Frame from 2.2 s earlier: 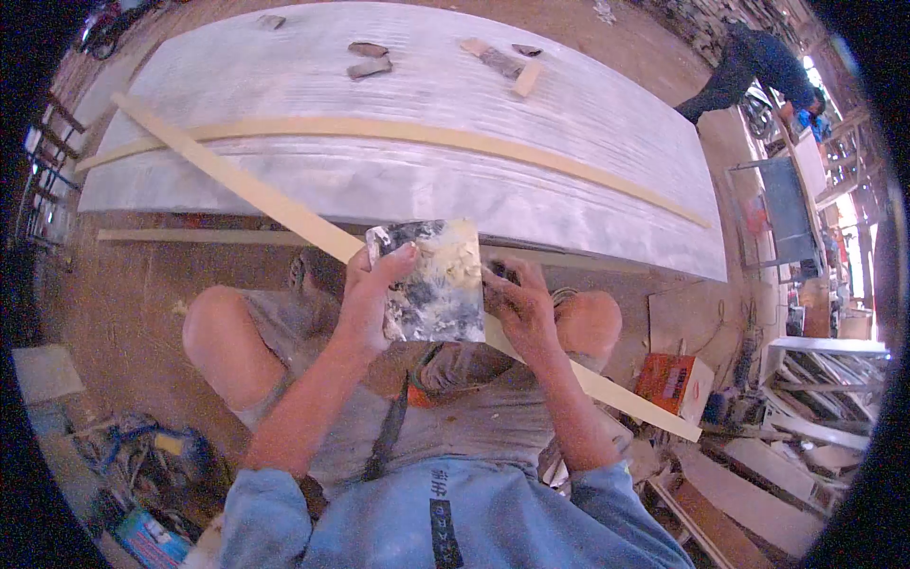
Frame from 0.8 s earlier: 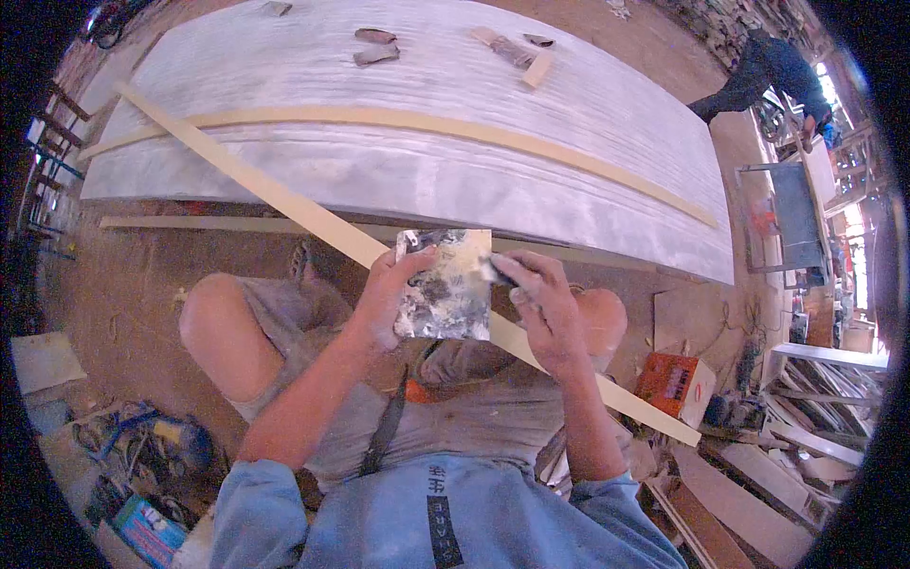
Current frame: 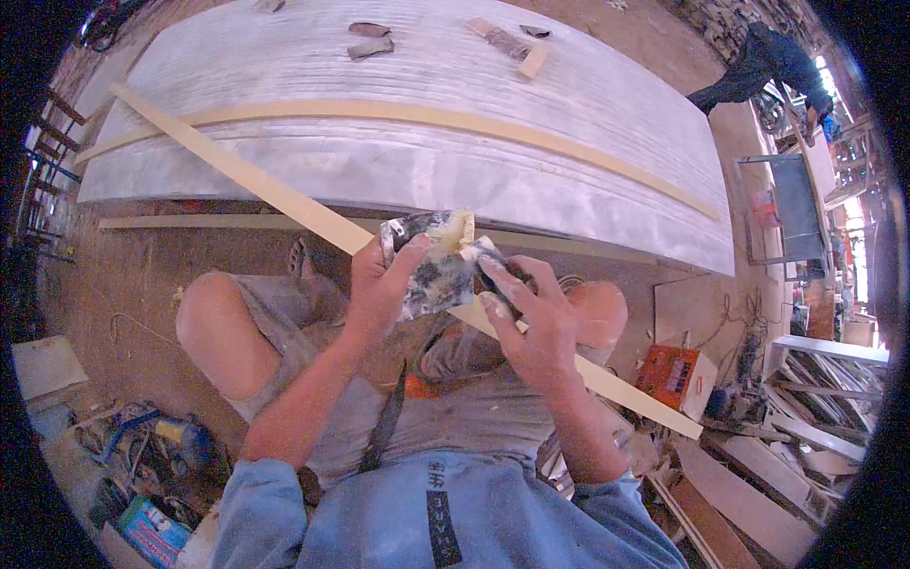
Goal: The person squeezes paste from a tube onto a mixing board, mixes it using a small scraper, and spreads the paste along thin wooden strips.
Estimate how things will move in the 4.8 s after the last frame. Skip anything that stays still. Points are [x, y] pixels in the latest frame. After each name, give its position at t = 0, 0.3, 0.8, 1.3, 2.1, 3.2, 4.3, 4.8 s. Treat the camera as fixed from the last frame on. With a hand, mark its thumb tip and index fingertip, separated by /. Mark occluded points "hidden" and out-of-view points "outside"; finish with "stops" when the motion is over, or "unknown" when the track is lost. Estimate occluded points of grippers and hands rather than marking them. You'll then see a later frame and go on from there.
square paste-smeared mixing board: [434, 262] [433, 259] [441, 268] [403, 219] [406, 170] stops
small dark scraper: [491, 266] [497, 284] [482, 258] [511, 290] [542, 306] [466, 328] [514, 323] [520, 320]
long thin wooden strip: [466, 310] [466, 310] [466, 310] [466, 310] [421, 279] [433, 294] [424, 288] [410, 283]
left hand: [421, 242]/[429, 236] [420, 243]/[424, 228] [428, 260]/[434, 239] [377, 205]/[383, 193] [307, 222]/[312, 219] [280, 207]/[306, 211] [281, 212]/[312, 211] [307, 227]/[335, 233]
right hand: [492, 301]/[491, 263] [498, 314]/[493, 283] [488, 282]/[481, 253] [533, 294]/[505, 286] [550, 318]/[550, 299] [485, 339]/[472, 316] [523, 352]/[508, 332] [542, 349]/[526, 323]

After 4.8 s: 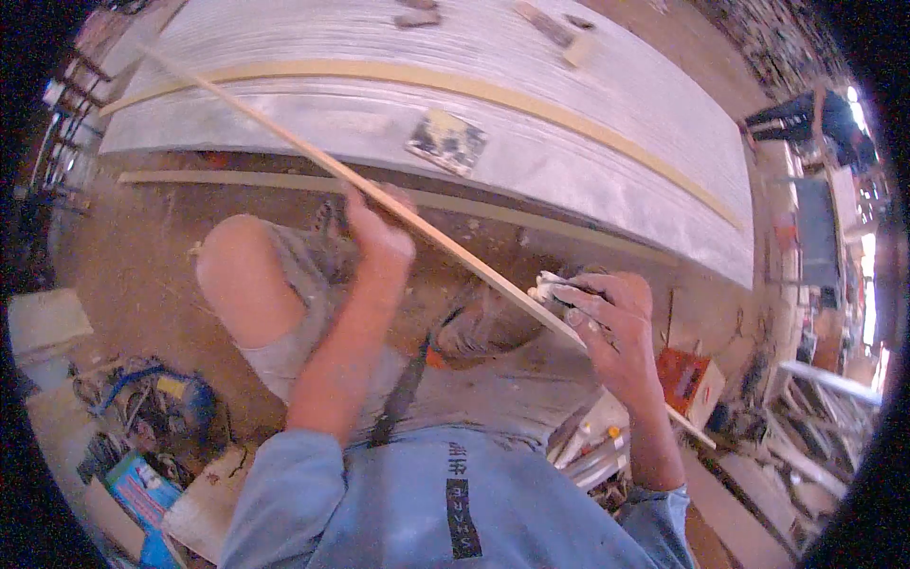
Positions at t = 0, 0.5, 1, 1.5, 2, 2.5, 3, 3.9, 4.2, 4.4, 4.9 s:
small dark scraper: [560, 290] [351, 151] [356, 160] [424, 204] [494, 253] [536, 273] [364, 179] [357, 174] [391, 194] [424, 218] [494, 276]
long thin wooden strip: [448, 245] [339, 175] [347, 177] [391, 204] [432, 231] [446, 242] [364, 193] [358, 185] [370, 196] [380, 203] [517, 317]
left hand: [344, 181]/[373, 190] [357, 193]/[379, 170] [362, 192]/[381, 175] [362, 193]/[383, 183] [364, 196]/[383, 187] [367, 198]/[385, 190] [445, 256]/[463, 249] [440, 256]/[459, 245] [434, 252]/[455, 242] [436, 250]/[460, 242] [415, 253]/[447, 246]
right hand: [580, 322]/[566, 293] [358, 176]/[343, 156] [368, 181]/[356, 170] [439, 227]/[419, 213] [508, 284]/[486, 262] [553, 305]/[538, 277] [381, 194]/[370, 176] [371, 195]/[353, 181] [407, 218]/[388, 206] [440, 240]/[421, 223] [505, 300]/[498, 266]

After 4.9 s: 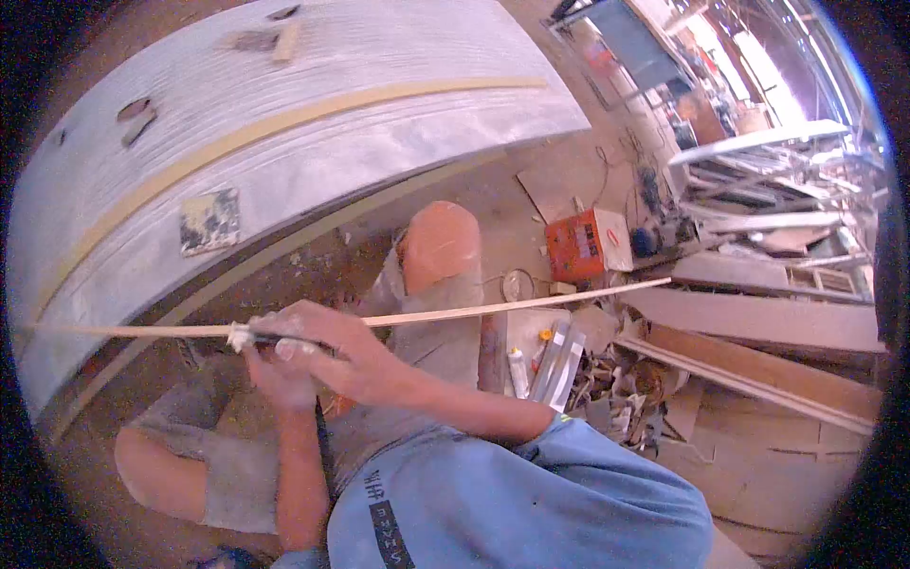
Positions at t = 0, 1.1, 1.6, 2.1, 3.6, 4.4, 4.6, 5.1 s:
small dark scraper: [267, 339] [491, 325] [545, 280] [542, 277] [644, 273] [660, 295] [656, 291] [643, 288]
long thin wooden strip: [363, 323] [371, 316] [371, 308] [367, 310] [386, 321] [390, 326] [391, 326] [385, 331]
left hand: [241, 340]/[260, 314] [133, 318]/[155, 313] [122, 312]/[146, 310] [122, 316]/[146, 309] [120, 308]/[141, 312] [110, 321]/[132, 317] [115, 320]/[136, 316] [116, 311]/[134, 319]
right hand: [290, 351]/[267, 325] [518, 339]/[493, 315] [567, 297]/[550, 282] [564, 297]/[540, 284] [648, 280]/[642, 267] [660, 301]/[662, 290] [657, 295]/[659, 285] [640, 289]/[643, 284]

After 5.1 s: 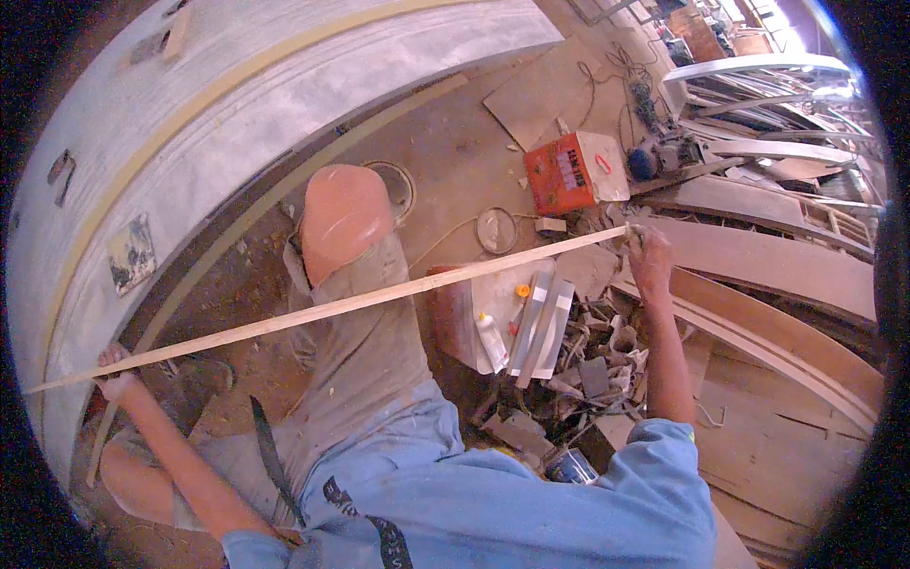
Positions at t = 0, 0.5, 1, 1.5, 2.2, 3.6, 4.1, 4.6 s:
small dark scraper: [636, 235] [607, 241] [550, 264] [322, 315] [209, 354] [437, 218] [207, 331] [276, 293]
long thin wooden strip: [346, 304] [347, 304] [349, 303] [194, 331] [256, 307] [216, 341] [98, 394] [66, 422]
left hand: [92, 363]/[108, 363] [90, 367]/[106, 362] [92, 366]/[106, 353] [142, 353]/[157, 338] [126, 357]/[148, 334] [104, 370]/[124, 361] [101, 420]/[117, 407] unknown
right hand: [632, 236]/[635, 229] [604, 255]/[608, 238] [552, 276]/[552, 258] [326, 327]/[310, 301] [227, 363]/[204, 345] [442, 237]/[432, 217] [217, 344]/[209, 320] [286, 305]/[280, 268]

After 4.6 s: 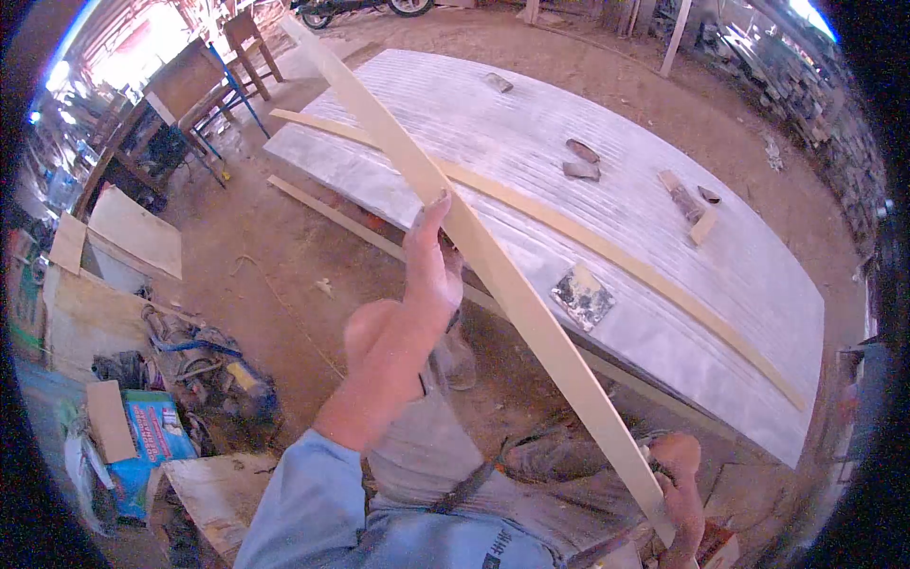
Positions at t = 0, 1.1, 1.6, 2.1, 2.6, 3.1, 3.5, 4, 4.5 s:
small dark scraper: [655, 465] hidden [660, 429] [542, 340] [544, 324] [588, 383] [622, 428] [679, 476] [603, 373]
long thin wooden strip: [505, 280] [516, 258] [513, 314] [506, 297] [509, 299] [526, 323] [542, 359] [544, 386] [555, 332]
left hand: [430, 193]/[441, 201] [469, 198]/[469, 206] [385, 170]/[421, 187] [388, 171]/[422, 189] [391, 170]/[424, 186] [395, 172]/[428, 183] [394, 169]/[423, 191] [399, 166]/[424, 192] [490, 250]/[522, 276]
right hand: [659, 478]/[666, 459] [648, 479]/[645, 468] [659, 447]/[665, 428] [546, 366]/[539, 335] [548, 354]/[531, 323] [597, 416]/[575, 382] [625, 459]/[613, 430] [671, 499]/[670, 477] [609, 391]/[608, 359]

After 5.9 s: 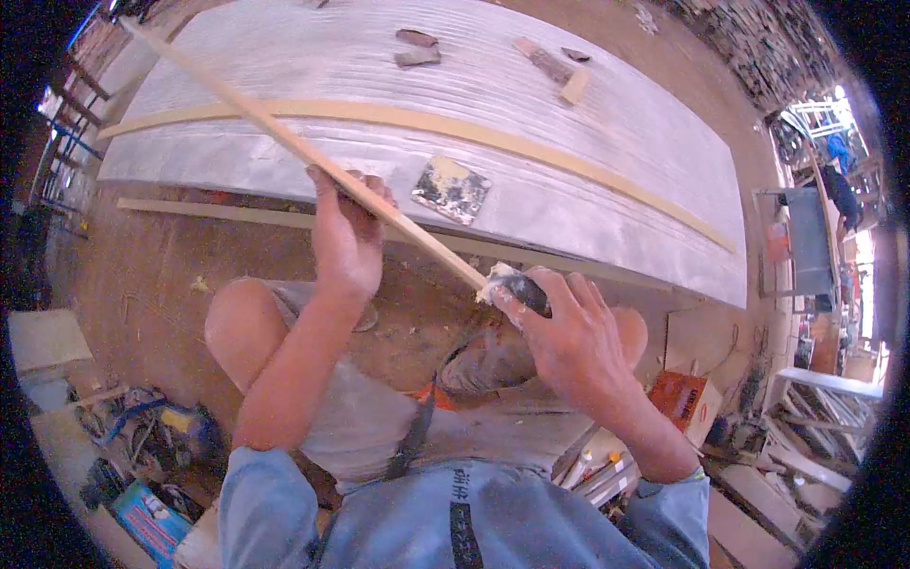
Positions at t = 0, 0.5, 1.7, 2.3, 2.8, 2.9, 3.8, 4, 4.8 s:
small dark scraper: [518, 290] [658, 393] [696, 402] [676, 395] [656, 422] [650, 410] [712, 379] [703, 372] [343, 268]
long thin wooden strip: [434, 246] [506, 320] [572, 358] [549, 346] [509, 347] [512, 345] [508, 266] [469, 243] [245, 225]
left hand: [311, 170]/[356, 181] [311, 162]/[350, 182] [288, 195]/[321, 202] [252, 234]/[262, 219] [210, 151]/[217, 141] [210, 140]/[215, 130] [316, 223]/[312, 206] [364, 228]/[369, 203] [125, 186]/[146, 180]
right hand: [540, 323]/[503, 291] [661, 414]/[655, 394] [699, 410]/[701, 397] [681, 408]/[681, 390] [667, 430]/[652, 408] [664, 419]/[651, 396] [719, 387]/[715, 371] [702, 381]/[701, 366] [350, 309]/[323, 238]

